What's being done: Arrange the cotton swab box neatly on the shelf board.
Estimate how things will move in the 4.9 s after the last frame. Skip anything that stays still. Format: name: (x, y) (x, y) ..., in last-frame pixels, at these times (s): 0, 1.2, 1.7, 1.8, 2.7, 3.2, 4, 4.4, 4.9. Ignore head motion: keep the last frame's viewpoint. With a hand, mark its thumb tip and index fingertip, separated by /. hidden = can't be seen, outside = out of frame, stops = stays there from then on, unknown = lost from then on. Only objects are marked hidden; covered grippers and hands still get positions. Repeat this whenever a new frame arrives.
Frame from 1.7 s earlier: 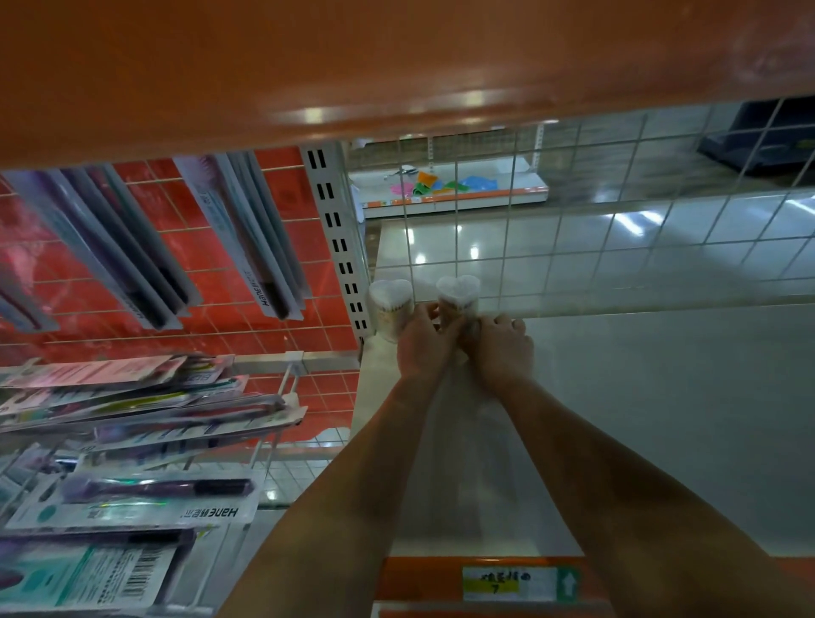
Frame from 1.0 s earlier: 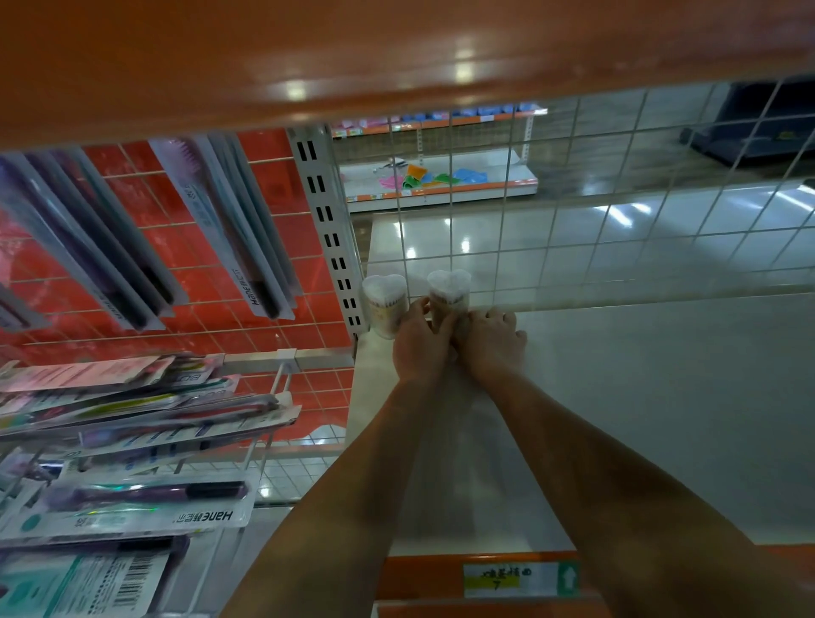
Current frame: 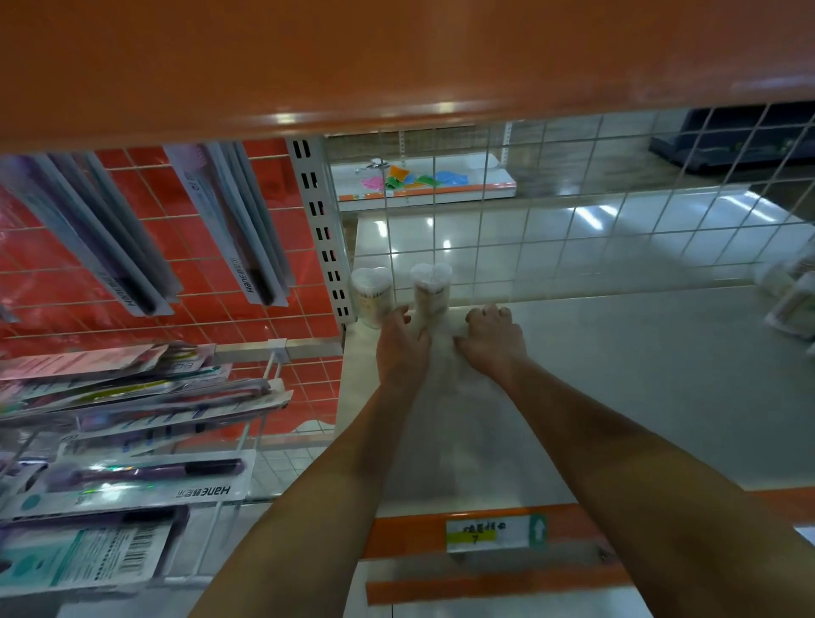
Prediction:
left hand: (428, 324)/(406, 308) (698, 307)/(691, 288) outside outside outside outside outside outside outside
right hand: (458, 330)/(471, 315) (735, 309)/(731, 296) outside outside outside outside outside outside outside

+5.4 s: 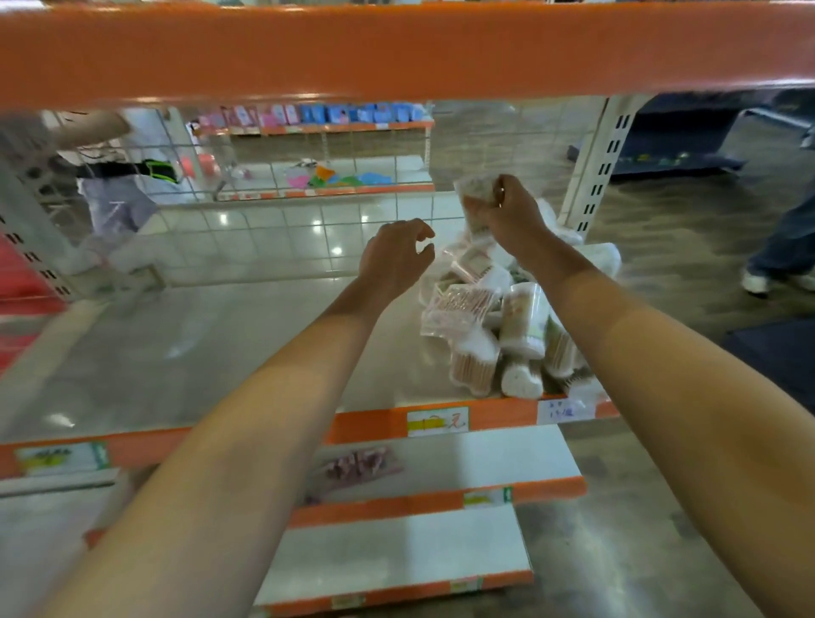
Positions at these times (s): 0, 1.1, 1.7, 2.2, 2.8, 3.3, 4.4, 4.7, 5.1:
heart-shaped cotton swab box: (478, 204) (258, 293) (255, 292) (234, 295) (198, 298) (195, 306) (188, 297) (186, 290) (189, 278)
left hand: (428, 240)/(429, 230) (221, 304)/(227, 294) (224, 309)/(227, 300) (208, 304)/(210, 298) (169, 295)/(178, 289) (172, 287)/(180, 278) (181, 294)/(170, 274) (182, 286)/(166, 267) (191, 281)/(174, 265)
right hand: (466, 195)/(482, 183) (236, 285)/(254, 281) (241, 289)/(258, 282) (220, 291)/(233, 284) (183, 297)/(194, 289) (176, 309)/(191, 294) (191, 318)/(220, 306) (189, 311)/(218, 299) (192, 297)/(222, 290)

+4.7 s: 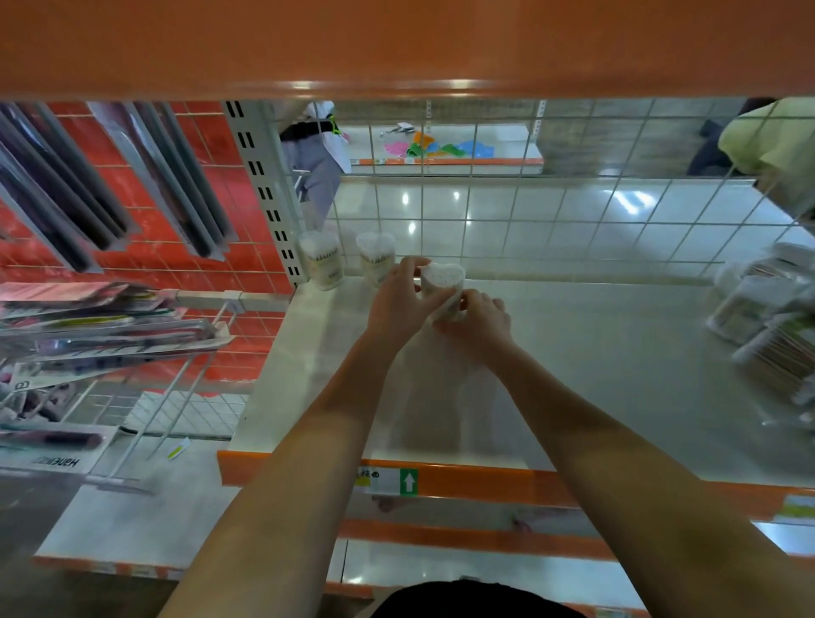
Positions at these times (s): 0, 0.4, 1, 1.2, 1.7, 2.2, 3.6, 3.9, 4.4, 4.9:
heart-shaped cotton swab box: (442, 288) (439, 273) (442, 258) (442, 258) (437, 257) (430, 258) stops
left hand: (456, 287)/(427, 260) (454, 279)/(423, 256) (445, 273)/(429, 259) (442, 275)/(429, 260) (436, 274)/(424, 258) (427, 272)/(416, 259) (368, 280)/(368, 259) (368, 279)/(366, 259) (366, 277)/(361, 263) (362, 281)/(361, 279)
right hand: (439, 311)/(458, 298) (437, 294)/(457, 286) (442, 280)/(461, 274) (442, 278)/(461, 271) (432, 277)/(456, 268) (425, 277)/(451, 270) (371, 285)/(384, 261) (365, 285)/(378, 261) (367, 288)/(390, 262) (419, 297)/(428, 283)

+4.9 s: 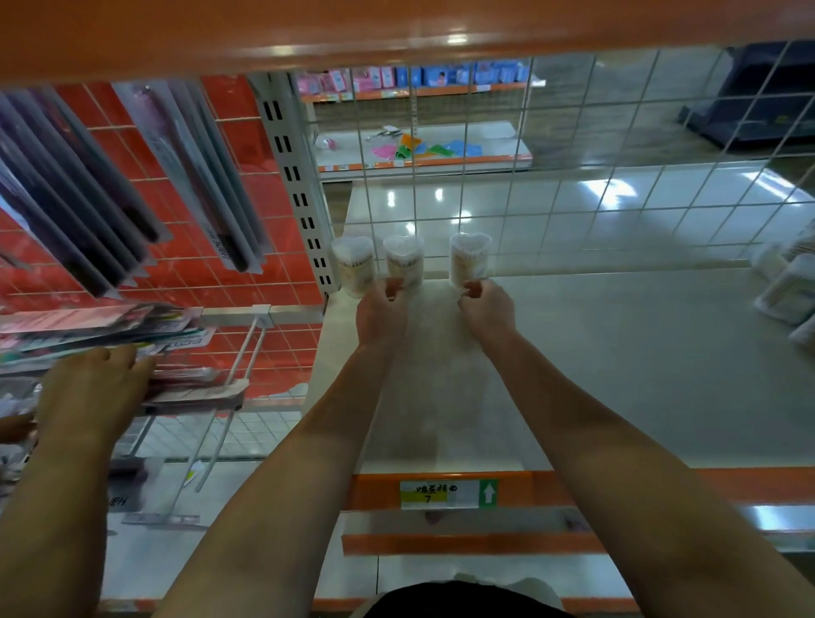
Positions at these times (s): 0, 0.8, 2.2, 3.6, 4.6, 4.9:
left hand: (403, 285)/(400, 283) (460, 280)/(448, 261) (549, 293)/(546, 275) outside outside outside
right hand: (463, 297)/(467, 282) (460, 282)/(475, 262) (577, 306)/(576, 289) outside outside outside

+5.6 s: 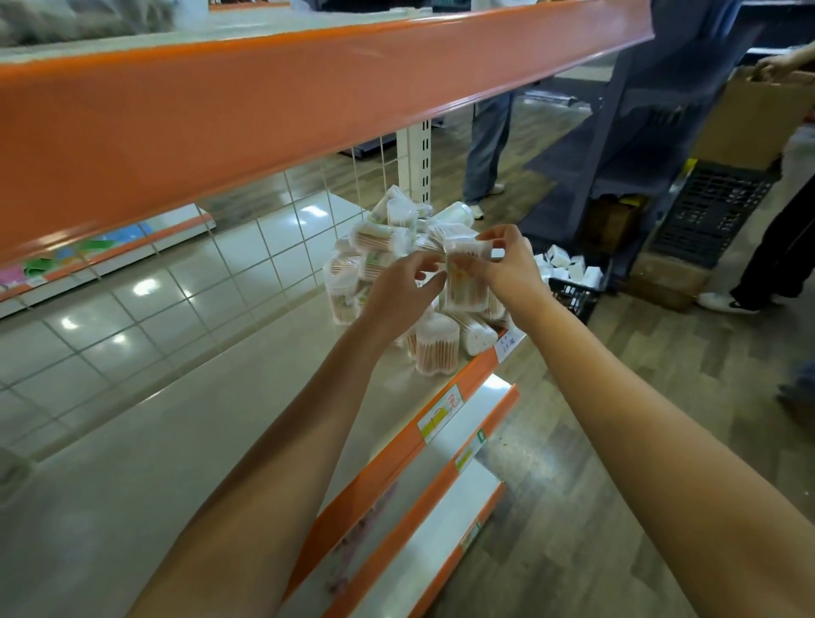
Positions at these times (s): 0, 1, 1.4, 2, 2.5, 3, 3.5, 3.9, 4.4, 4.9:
heart-shaped cotton swab box: (466, 273) (365, 273) (279, 337) (204, 397) (136, 421) (85, 427) (65, 420) stops
left hand: (443, 272)/(441, 256) (387, 284)/(349, 257) (305, 344)/(263, 322) (234, 406)/(180, 393) (172, 429)/(113, 417) (117, 437)/(63, 424) (89, 435)/(56, 435) (78, 431)/(50, 434) (82, 442)/(49, 444) (159, 413)/(143, 400)
right hand: (453, 249)/(479, 236) (368, 253)/(389, 238) (299, 332)/(309, 318) (249, 387)/(254, 369) (173, 423)/(176, 400) (125, 440)/(131, 406) (106, 439)/(113, 405) (100, 437)/(105, 400) (129, 429)/(128, 390) (186, 375)/(184, 361)

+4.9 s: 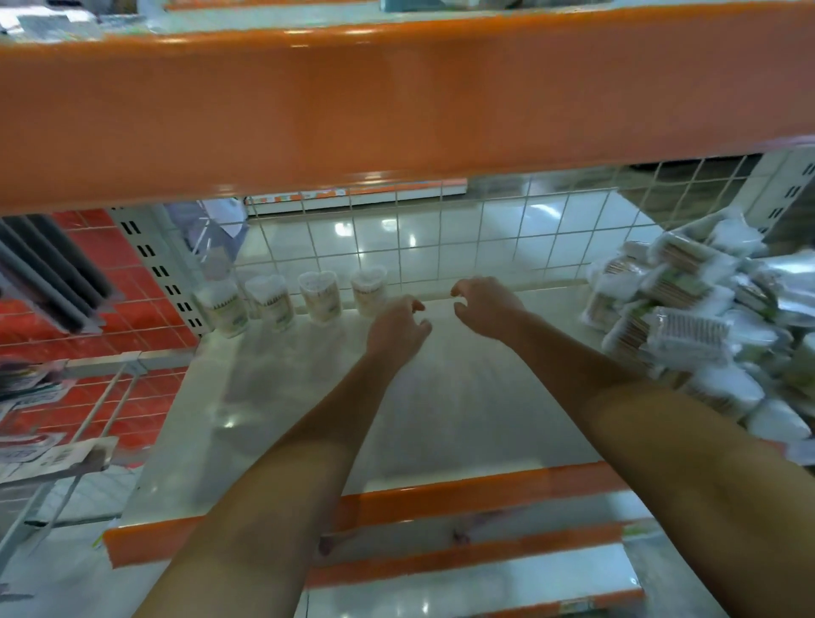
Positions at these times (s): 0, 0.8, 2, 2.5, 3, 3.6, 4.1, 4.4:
heart-shaped cotton swab box: (611, 294) hidden (627, 280) (613, 284) (561, 290) (492, 294) (452, 308) (441, 307)
left hand: (427, 317)/(418, 302) (569, 285)/(566, 266) (648, 289)/(616, 266) (623, 284)/(603, 258) (576, 277)/(564, 256) (506, 283)/(495, 260) (464, 306)/(451, 279) (454, 302)/(440, 275)
right hand: (455, 300)/(454, 288) (597, 271)/(591, 254) (695, 306)/(691, 295) (662, 286)/(656, 273) (592, 295)/(593, 269) (509, 314)/(521, 287) (465, 330)/(476, 306) (449, 328)/(461, 315)

